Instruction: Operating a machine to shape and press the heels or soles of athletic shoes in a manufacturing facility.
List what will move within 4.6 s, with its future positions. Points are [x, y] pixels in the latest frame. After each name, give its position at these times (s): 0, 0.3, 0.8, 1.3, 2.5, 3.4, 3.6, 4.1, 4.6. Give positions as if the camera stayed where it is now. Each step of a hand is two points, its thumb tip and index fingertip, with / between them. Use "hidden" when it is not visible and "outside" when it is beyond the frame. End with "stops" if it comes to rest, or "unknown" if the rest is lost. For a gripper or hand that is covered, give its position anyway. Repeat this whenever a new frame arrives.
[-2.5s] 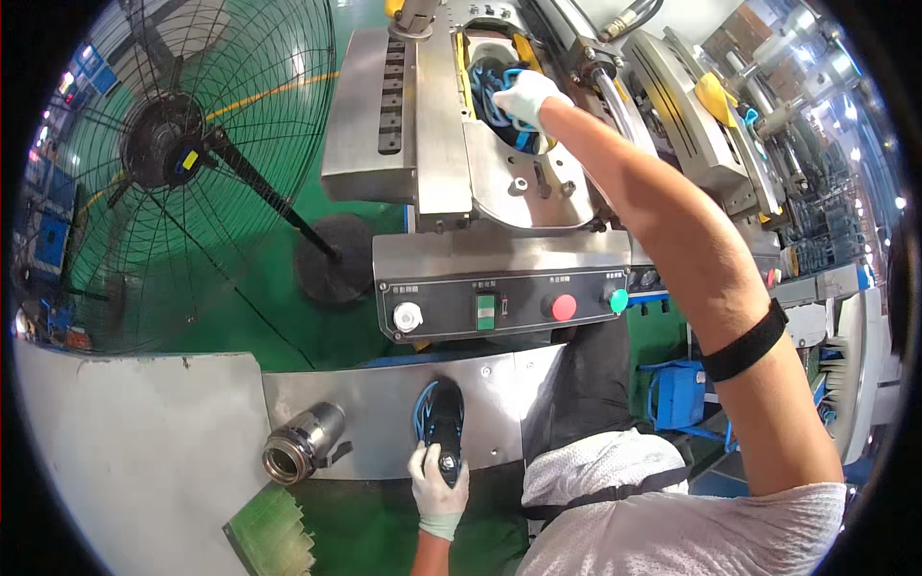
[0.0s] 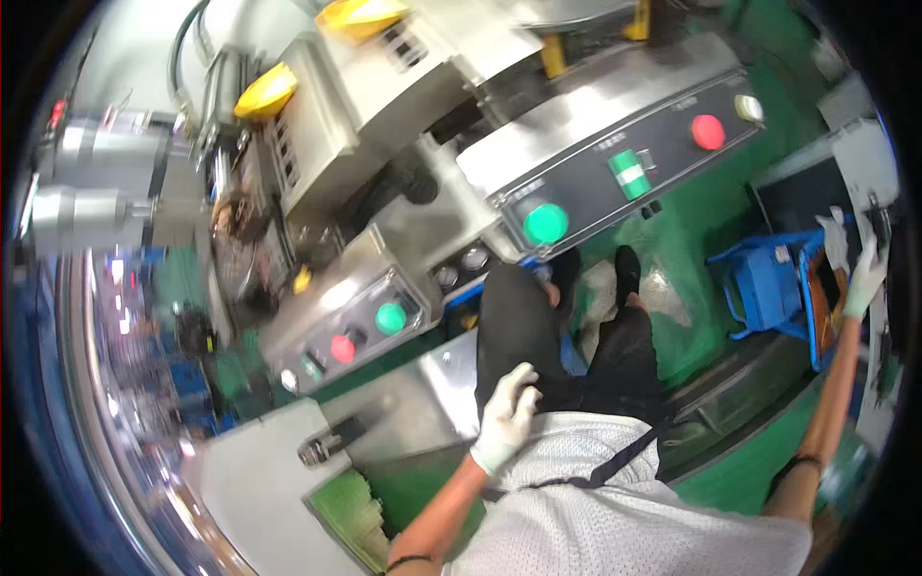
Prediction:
black and blue athletic shoe: hidden [407, 564] [433, 562] [453, 565] [400, 478] [730, 298] [730, 290] [721, 290] outside
black and blue athletic shoe: outside outside outside outside outside [536, 3] [518, 3] outside [488, 374]
left hand: [529, 393]/[527, 367] [430, 461]/[427, 456] [442, 568]/outside [448, 561]/[449, 564] [423, 472]/[407, 460] outside outside outside [508, 394]/[518, 378]
right hand: [872, 234]/[874, 231] [619, 307]/[623, 270] [499, 345]/[475, 315] [572, 302]/[559, 268] [451, 459]/[424, 420] [707, 367]/[695, 314] [715, 358]/[698, 315] [709, 339]/[706, 302] outside

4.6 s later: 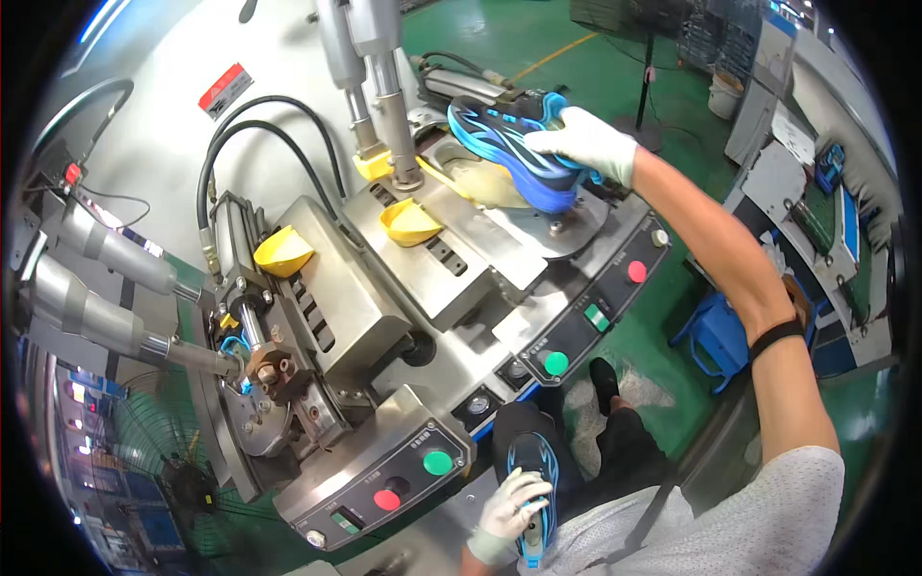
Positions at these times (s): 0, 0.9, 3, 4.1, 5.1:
black and blue athletic shoe: [514, 148] [459, 151] stops
left hand: [546, 504]/[550, 489] [541, 498]/[539, 478] [497, 550]/[487, 540] outside outside
right hand: [534, 145]/[548, 141] [517, 360]/[520, 295] [688, 373]/[690, 357] [605, 387]/[590, 368] outside/[458, 572]

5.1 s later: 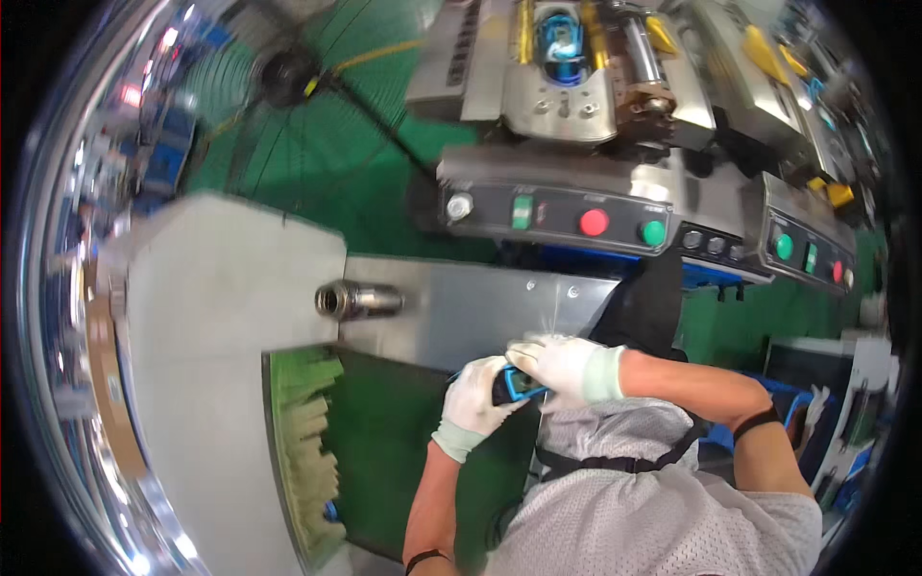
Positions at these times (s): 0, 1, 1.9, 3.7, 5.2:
black and blue athletic shoe: [560, 43] [515, 46] [467, 310] [442, 326] [758, 343]
black and blue athletic shoe: [511, 383] [759, 282] [557, 26] hidden hidden
left hand: [519, 399]/[503, 362] [529, 24]/[501, 2] [479, 348]/[446, 323] [429, 327]/[402, 312] [818, 375]/[825, 362]
right hand: [544, 397]/[526, 351] [741, 360]/[713, 305] [578, 18]/[579, 27] unknown

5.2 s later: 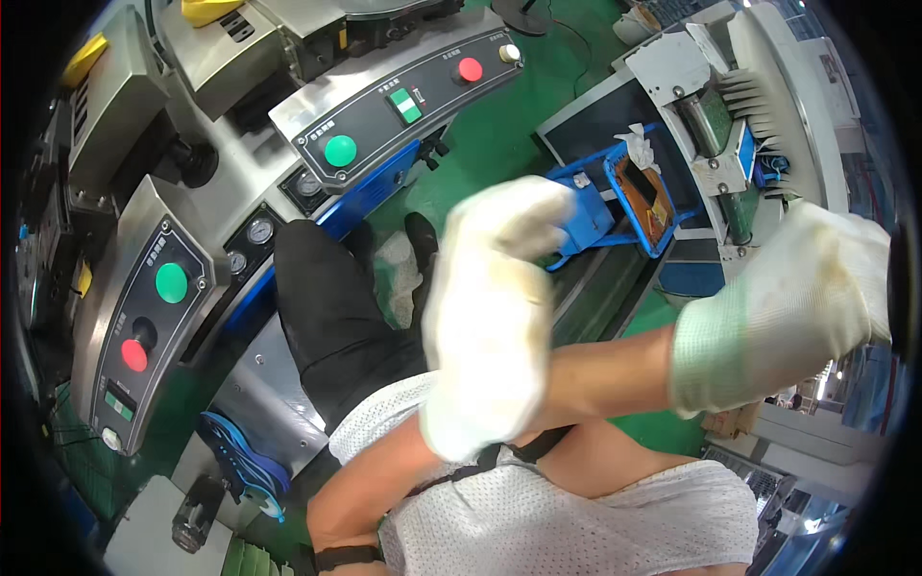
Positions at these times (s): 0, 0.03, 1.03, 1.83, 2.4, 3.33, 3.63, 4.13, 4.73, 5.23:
black and blue athletic shoe: [245, 459] [245, 459] [242, 456] [622, 265] [732, 116] hidden hidden hidden hidden [748, 102]
black and blue athletic shoe: hidden hidden hidden hidden hidden outside outside outside [312, 548] [220, 492]
left hand: [526, 265]/[545, 193] [552, 287]/[569, 215] [252, 466]/[234, 459] [469, 280]/[491, 212] [392, 345]/[369, 317] [340, 547]/[339, 547] outside outside [334, 540]/[327, 542] [268, 442]/[254, 431]
right hand: [871, 279]/[854, 288] [869, 277]/[853, 287] [387, 373]/[355, 336] [581, 282]/[573, 255] [709, 110]/[718, 127] [294, 368]/[273, 347] [289, 344]/[270, 326] [326, 284]/[307, 266] [303, 422]/[275, 399] [316, 444]/[270, 403]

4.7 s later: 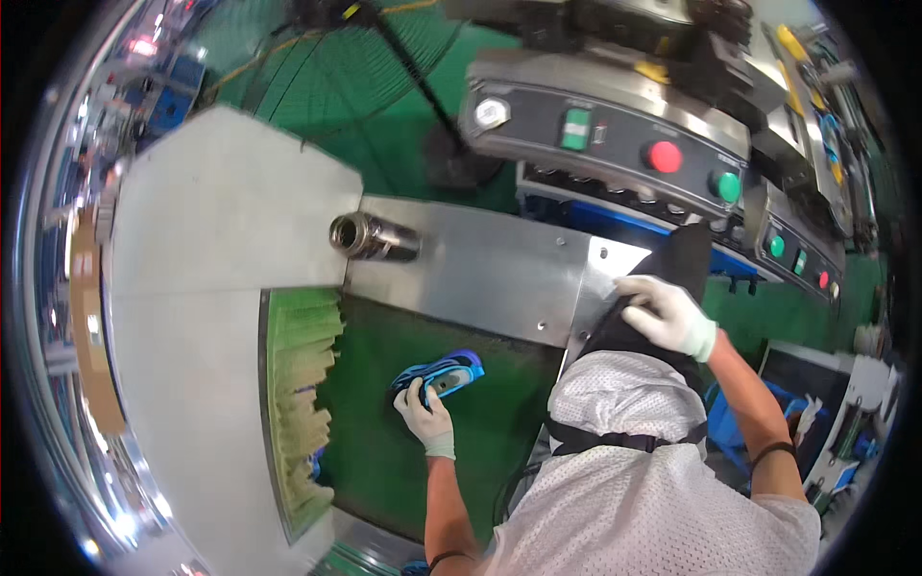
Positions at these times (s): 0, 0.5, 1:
black and blue athletic shoe: [438, 377] [740, 295] [825, 375]
left hand: [424, 390]/[413, 383] [667, 302]/[679, 289] [828, 158]/[827, 126]
right hand: [631, 317]/[623, 284] [644, 337]/[657, 286] [773, 395]/[755, 369]

